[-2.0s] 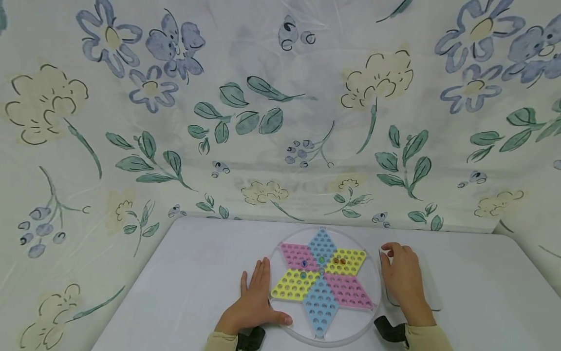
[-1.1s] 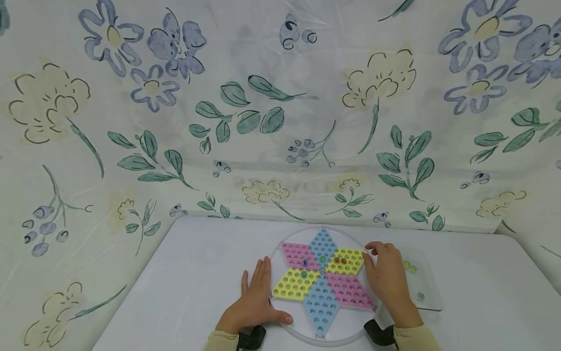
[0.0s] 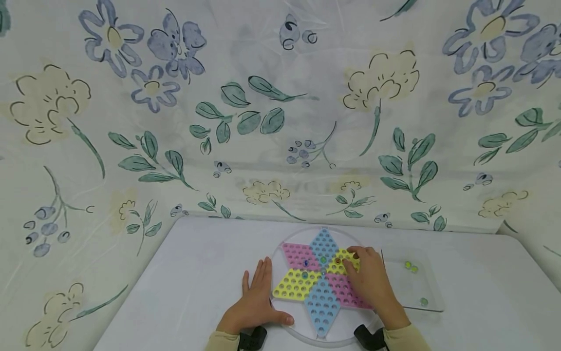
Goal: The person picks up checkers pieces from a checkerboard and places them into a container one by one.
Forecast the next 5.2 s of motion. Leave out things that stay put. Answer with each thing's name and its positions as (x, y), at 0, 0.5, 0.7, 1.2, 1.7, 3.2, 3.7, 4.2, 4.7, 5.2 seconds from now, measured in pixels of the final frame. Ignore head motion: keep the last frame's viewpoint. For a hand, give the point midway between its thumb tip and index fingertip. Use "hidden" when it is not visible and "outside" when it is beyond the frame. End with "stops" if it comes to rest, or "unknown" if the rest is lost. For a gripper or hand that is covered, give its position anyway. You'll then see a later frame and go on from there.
red glass marble: (345, 261) (345, 261) (345, 261) (345, 261) (345, 261) (349, 259) (353, 259) (359, 257) (365, 256) (370, 256)
right hand: (331, 255) (328, 259) (329, 260) (330, 262) (331, 261) (334, 259) (338, 259) (344, 257) (351, 256) (355, 256)

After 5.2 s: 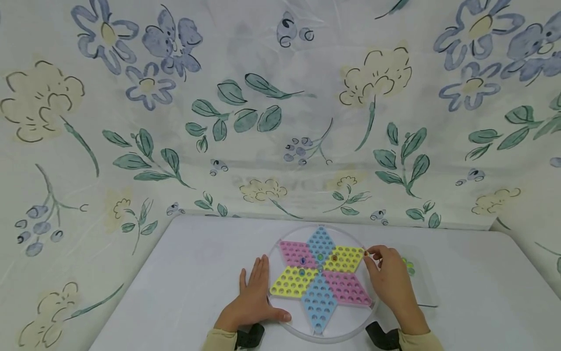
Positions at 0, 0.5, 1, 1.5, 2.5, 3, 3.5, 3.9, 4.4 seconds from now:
red glass marble: (366, 253) (373, 252) (376, 251) (380, 251) (382, 253) hidden hidden hidden hidden
right hand: (352, 253) (359, 254) (362, 254) (365, 254) (368, 256) (368, 257) (369, 256) (368, 253) (365, 252)

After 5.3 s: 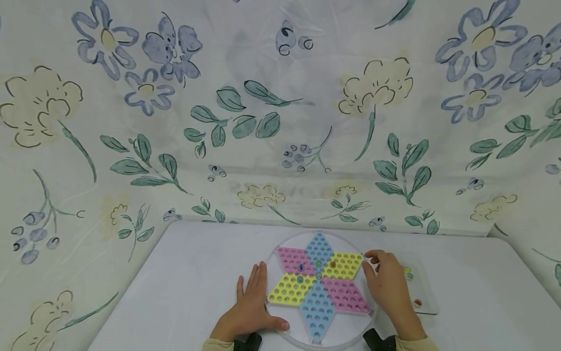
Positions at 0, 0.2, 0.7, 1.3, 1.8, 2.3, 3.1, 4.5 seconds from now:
right hand: (350, 257) (346, 257) (337, 257) (326, 257) (320, 258) stops

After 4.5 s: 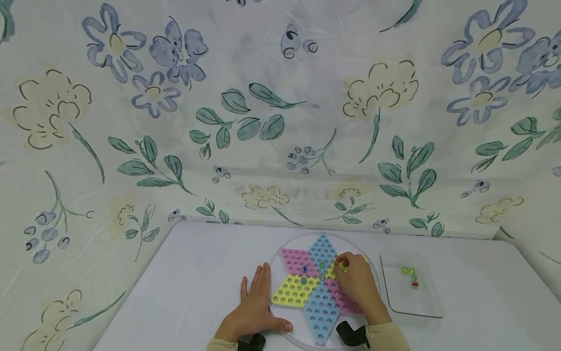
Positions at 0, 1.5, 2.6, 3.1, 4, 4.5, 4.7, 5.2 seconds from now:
red glass marble: (337, 263) (350, 263) (365, 261) (370, 260) (378, 260) (382, 260) (382, 260) (387, 261)
right hand: (321, 263) (333, 261) (348, 259) (352, 258) (362, 257) (365, 258) (366, 258) (371, 258)

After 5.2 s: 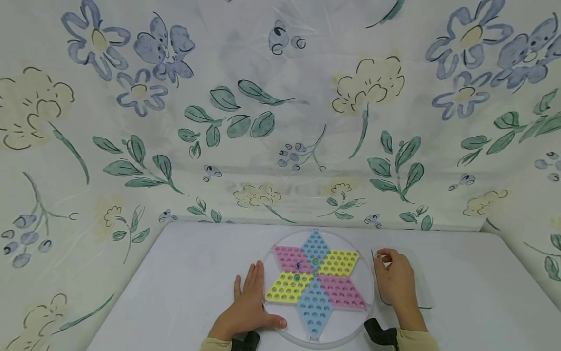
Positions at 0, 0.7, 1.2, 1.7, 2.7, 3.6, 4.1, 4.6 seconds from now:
red glass marble: (378, 255) (379, 257) hidden hidden (408, 280) stops
right hand: (363, 253) (363, 255) (363, 253) (356, 252) (333, 253) (314, 254) (305, 258) (299, 261)

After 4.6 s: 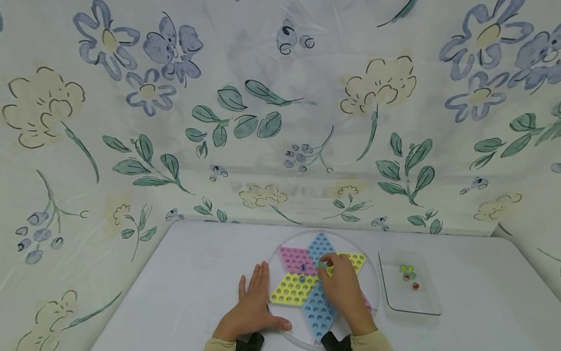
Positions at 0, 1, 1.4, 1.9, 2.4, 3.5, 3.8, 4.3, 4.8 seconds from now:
pale green glass marble: (321, 271) (321, 271) (321, 274) (321, 273) (322, 273) (329, 268) (333, 264) (344, 258) (351, 255)
right hand: (305, 263) (302, 268) (302, 272) (304, 272) (303, 272) (313, 265) (317, 262) (328, 257) (334, 254)

